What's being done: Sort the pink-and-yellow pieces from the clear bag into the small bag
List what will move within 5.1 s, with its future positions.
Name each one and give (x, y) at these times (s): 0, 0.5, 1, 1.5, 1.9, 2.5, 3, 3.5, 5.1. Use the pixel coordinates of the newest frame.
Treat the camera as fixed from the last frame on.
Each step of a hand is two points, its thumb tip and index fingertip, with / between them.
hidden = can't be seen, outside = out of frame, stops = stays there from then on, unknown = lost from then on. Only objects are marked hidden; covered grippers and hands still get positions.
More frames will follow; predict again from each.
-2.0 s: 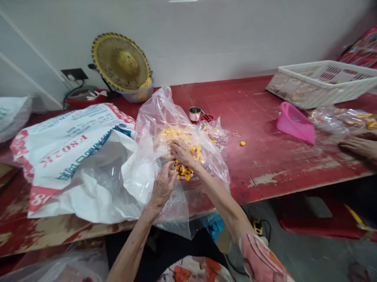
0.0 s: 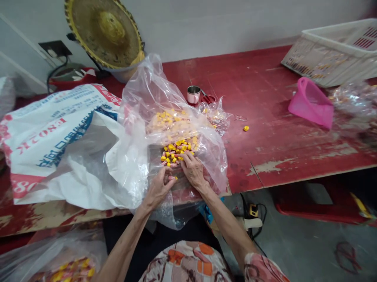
pink-and-yellow piece: (174, 178) hidden hidden hidden hidden hidden hidden (152, 196) hidden
pink-and-yellow piece: hidden hidden hidden hidden (176, 167) (161, 178) (162, 174) (166, 170) hidden
left hand: (174, 176)/(172, 172) (178, 179)/(178, 179) (183, 180)/(179, 178) (186, 181)/(184, 183) (182, 188)/(182, 188) (103, 173)/(104, 170) (105, 156)/(103, 157) (154, 168)/(152, 168) (184, 175)/(180, 175)
right hand: (181, 159)/(176, 155) (177, 153)/(170, 152) (178, 155)/(176, 151) (179, 155)/(175, 152) (178, 165)/(181, 161) (158, 181)/(162, 182) (161, 176)/(163, 181) (169, 165)/(170, 172) (196, 168)/(190, 167)

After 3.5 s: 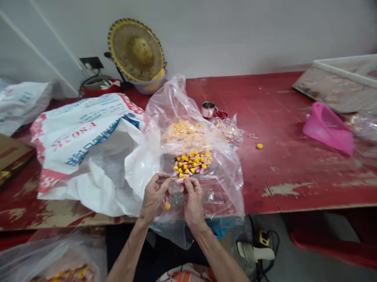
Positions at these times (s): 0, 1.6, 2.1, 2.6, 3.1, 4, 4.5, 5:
pink-and-yellow piece: (167, 205) hidden hidden (190, 190) hidden hidden hidden (184, 197)
pink-and-yellow piece: (181, 180) hidden hidden hidden hidden hidden hidden (185, 190)
left hand: (171, 176)/(167, 177) (196, 187)/(192, 187) (195, 190)/(189, 190) (190, 188)/(188, 191) (189, 187)/(187, 188) (189, 187)/(186, 189) (190, 184)/(189, 184) (181, 184)/(181, 183)
right hand: (186, 176)/(185, 183) (209, 181)/(203, 180) (189, 169)/(185, 164) (191, 169)/(188, 166) (198, 183)/(196, 182) (197, 183)/(194, 183) (196, 183)/(192, 183) (199, 183)/(197, 186)

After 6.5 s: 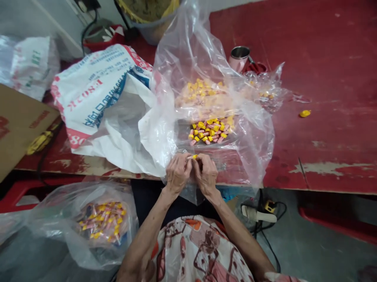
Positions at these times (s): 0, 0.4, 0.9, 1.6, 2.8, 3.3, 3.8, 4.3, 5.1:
pink-and-yellow piece: hidden hidden hidden hidden (193, 158) (192, 157) (189, 158) (185, 153) hidden
pink-and-yellow piece: (193, 157) (195, 157) (199, 161) (197, 160) (208, 157) (204, 157) (201, 158) stops
left hand: (189, 159)/(192, 156) (183, 159)/(188, 156) (191, 158)/(193, 153) (189, 159)/(192, 156) (191, 144)/(192, 138) (190, 154)/(189, 144) (98, 199)/(96, 194) (185, 153)/(185, 145) (194, 159)/(191, 159)
right hand: (195, 160)/(194, 162) (196, 159)/(195, 161) (199, 162)/(198, 164) (196, 163)/(197, 164) (211, 160)/(210, 162) (207, 159)/(205, 161) (204, 161)/(203, 162) (206, 160)/(202, 161) (203, 162)/(203, 162)

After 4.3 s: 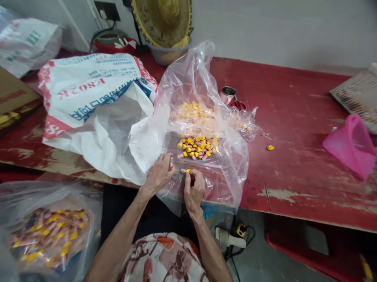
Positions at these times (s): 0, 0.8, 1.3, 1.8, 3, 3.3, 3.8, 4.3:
pink-and-yellow piece: (171, 163) hidden hidden (114, 190) hidden hidden hidden hidden
left hand: (172, 164)/(173, 155) (179, 171)/(177, 170) (179, 174)/(177, 171) (121, 189)/(123, 189) (126, 149)/(122, 136) (170, 169)/(167, 164) (180, 168)/(177, 168) (182, 171)/(184, 164)
right hand: (190, 173)/(186, 174) (187, 174)/(187, 175) (184, 176)/(188, 176) (183, 176)/(188, 177) (185, 172)/(182, 175) (183, 172)/(181, 177) (187, 171)/(183, 175) (201, 169)/(194, 167)

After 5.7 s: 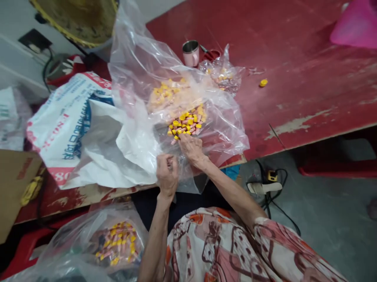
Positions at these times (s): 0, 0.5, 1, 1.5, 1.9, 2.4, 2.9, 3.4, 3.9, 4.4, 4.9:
pink-and-yellow piece: hidden hidden hidden hidden hidden (138, 162) (132, 166) (122, 171) (159, 180) (167, 172) (175, 165)
pink-and-yellow piece: hidden hidden (167, 146) (178, 158) (175, 160) (176, 161) (175, 161) (179, 154) (178, 155) (176, 153) (174, 152)
left hand: (174, 158)/(174, 158) (177, 160)/(180, 155) (172, 162)/(178, 161) (168, 167)/(174, 162) (127, 164)/(129, 161) (129, 160)/(130, 155) (132, 161)/(131, 157) (108, 165)/(109, 160) (157, 165)/(162, 160) (175, 157)/(177, 159) (170, 150)/(170, 149)
right hand: (181, 140)/(179, 140) (177, 141)/(176, 142) (167, 143)/(171, 147) (179, 160)/(185, 158) (176, 162)/(180, 161) (178, 162)/(181, 162) (177, 162)/(177, 159) (181, 156)/(179, 155) (178, 155)/(179, 156) (186, 156)/(181, 156) (190, 157)/(183, 157)

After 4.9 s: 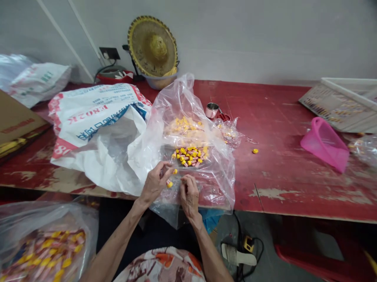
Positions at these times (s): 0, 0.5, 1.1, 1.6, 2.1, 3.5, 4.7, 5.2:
pink-and-yellow piece: (170, 184) (172, 184) (170, 187) (170, 180) (168, 172) hidden hidden hidden
left hand: (172, 168)/(171, 168) (176, 170)/(176, 169) (175, 173)/(174, 173) (170, 169)/(170, 165) (167, 165)/(168, 161) (171, 183)/(173, 178) (169, 171)/(170, 170) (170, 166)/(171, 165)
right hand: (184, 183)/(179, 180) (186, 182)/(180, 177) (187, 166)/(181, 162) (183, 160)/(177, 157) (186, 159)/(186, 162) (182, 175)/(181, 179) stops

